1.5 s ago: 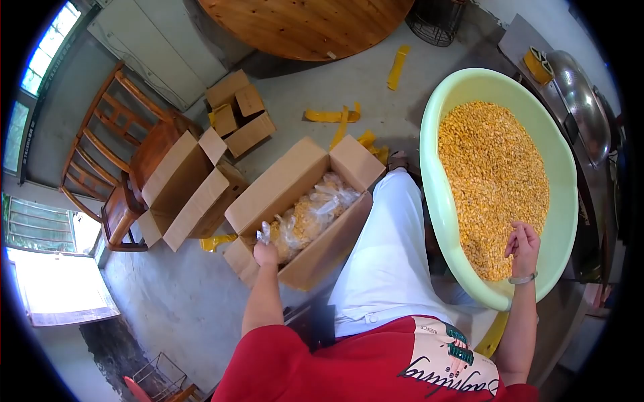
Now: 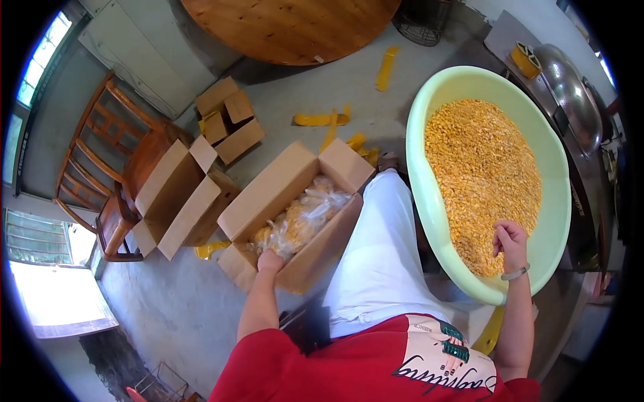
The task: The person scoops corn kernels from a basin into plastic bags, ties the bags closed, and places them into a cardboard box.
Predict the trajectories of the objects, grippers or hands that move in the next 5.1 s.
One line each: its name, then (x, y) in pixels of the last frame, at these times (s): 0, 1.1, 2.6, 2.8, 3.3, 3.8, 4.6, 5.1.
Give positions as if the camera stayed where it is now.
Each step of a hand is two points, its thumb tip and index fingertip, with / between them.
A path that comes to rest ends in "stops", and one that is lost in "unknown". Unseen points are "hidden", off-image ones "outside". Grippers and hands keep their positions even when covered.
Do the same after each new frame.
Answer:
tied plastic bag of corn: (269, 242) (284, 247) stops
clear plastic bag: hidden hidden (488, 317) (488, 317) (489, 316) (488, 322) (499, 322) (517, 329)
left hand: (279, 257)/(274, 256) (296, 255)/(292, 253) (500, 275)/(500, 268) (503, 272)/(502, 266) (502, 270)/(500, 265) (504, 271)/(502, 267) stops
right hand: (500, 227)/(495, 228) (472, 270)/(462, 262) (478, 334)/(478, 326) (473, 329)/(477, 320) (475, 326)/(482, 318) (486, 326)/(491, 321) (503, 328)/(508, 326) (540, 334)/(538, 335)

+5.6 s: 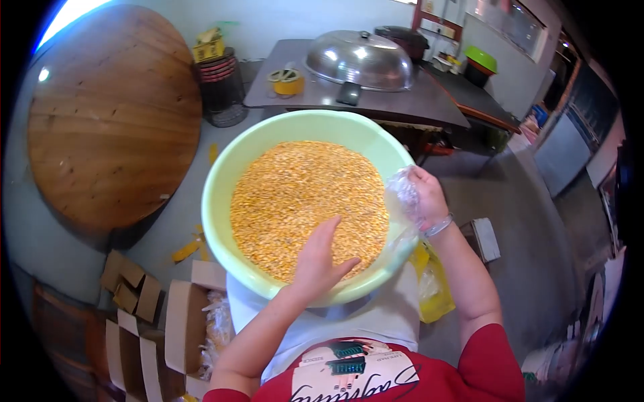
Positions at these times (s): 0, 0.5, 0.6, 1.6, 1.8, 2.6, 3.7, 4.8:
clear plastic bag: (401, 206) (311, 217) (309, 221) (307, 226) (307, 226) (305, 236) (302, 246) (294, 247)
left hand: (352, 257)/(336, 218) (286, 208)/(287, 207) (286, 210)/(281, 216) (277, 228)/(274, 226) (280, 228)/(275, 230) (294, 233)/(280, 232) (279, 238)/(272, 241) (276, 244)/(276, 244)
right hand: (408, 170)/(399, 173) (333, 181)/(331, 181) (331, 182)/(336, 172) (330, 201)/(328, 200) (316, 197)/(310, 197) (317, 233)/(299, 226) (325, 233)/(332, 230) (305, 229)/(305, 237)

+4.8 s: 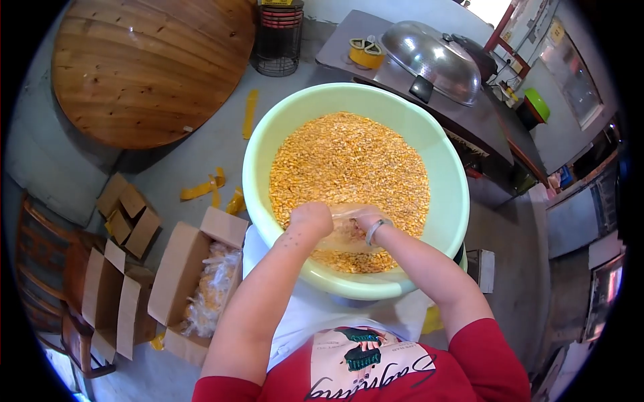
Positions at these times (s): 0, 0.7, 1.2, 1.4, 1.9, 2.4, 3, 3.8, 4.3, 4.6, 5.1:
clear plastic bag: (343, 229) (348, 209) (356, 203) (356, 204) (356, 198) (350, 207) (352, 206) (348, 209) (351, 203) (346, 206) (348, 208)
left hand: (323, 220)/(320, 219) (323, 218)/(320, 216) (325, 210)/(321, 206) (323, 212)/(320, 206) (323, 213)/(321, 209) (322, 212)/(321, 208) (321, 210)/(318, 204) (310, 215)/(309, 200) (311, 213)/(310, 201) (311, 212)/(309, 201) (313, 215)/(310, 206)
right hand: (351, 211)/(348, 219) (363, 208)/(354, 207) (331, 253)/(333, 243) (331, 252)/(336, 249) (331, 208)/(336, 218) (337, 200)/(338, 205) (338, 256)/(335, 251) (331, 250)/(337, 254) (319, 205)/(317, 208) (341, 205)/(335, 204) (342, 264)/(348, 260)

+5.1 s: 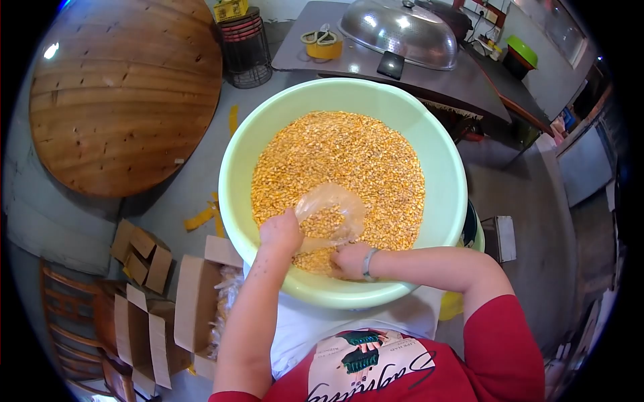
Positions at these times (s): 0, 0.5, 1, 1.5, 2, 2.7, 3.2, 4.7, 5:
right hand: (334, 273)/(342, 266) (329, 257)/(338, 262) (291, 221)/(292, 226) (339, 217)/(328, 216) (352, 253)/(359, 242) (329, 256)/(334, 255) (330, 198)/(330, 204) (334, 267)/(340, 264) (329, 257)/(338, 263)

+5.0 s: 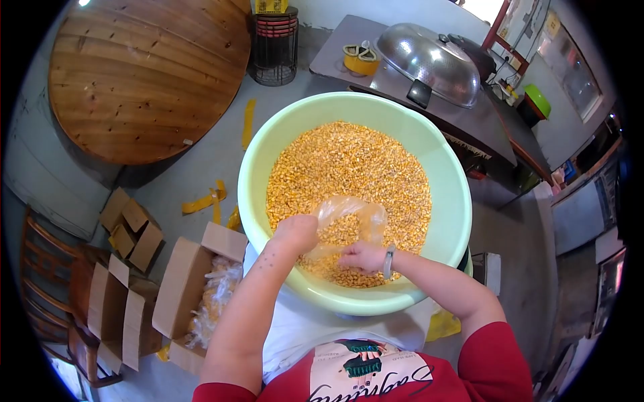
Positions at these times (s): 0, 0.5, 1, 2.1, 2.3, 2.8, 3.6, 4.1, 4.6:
right hand: (339, 263)/(346, 270) (326, 219)/(330, 225) (341, 248)/(336, 252) (328, 268)/(333, 274) (325, 231)/(327, 239) (327, 220)/(320, 224) (347, 278)/(352, 276) (344, 273)/(350, 279) (327, 220)/(331, 228)

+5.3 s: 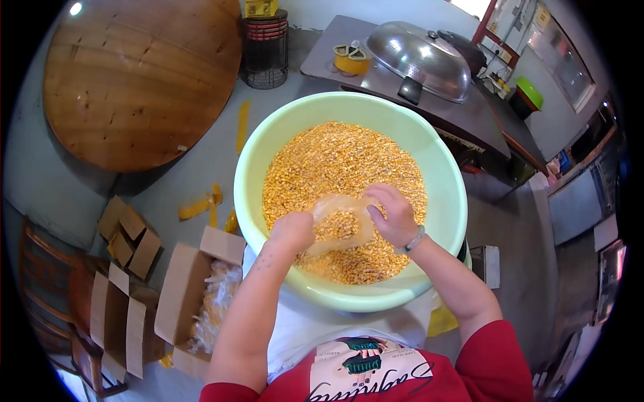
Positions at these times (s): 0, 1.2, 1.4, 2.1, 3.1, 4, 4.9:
clear plastic bag: (341, 223) (369, 247) (364, 260) (362, 258) (372, 261) (358, 252) (359, 254)
left hand: (307, 233)/(305, 230) (337, 231)/(338, 217) (356, 239)/(355, 223) (356, 227)/(351, 225) (383, 232)/(380, 217) (357, 228)/(360, 229) (365, 238)/(364, 230)
right hand: (374, 207)/(368, 194) (403, 222)/(394, 217) (394, 219)/(385, 221) (365, 227)/(356, 227) (366, 240)/(365, 246) (371, 217)/(363, 222) (371, 220)/(363, 226)

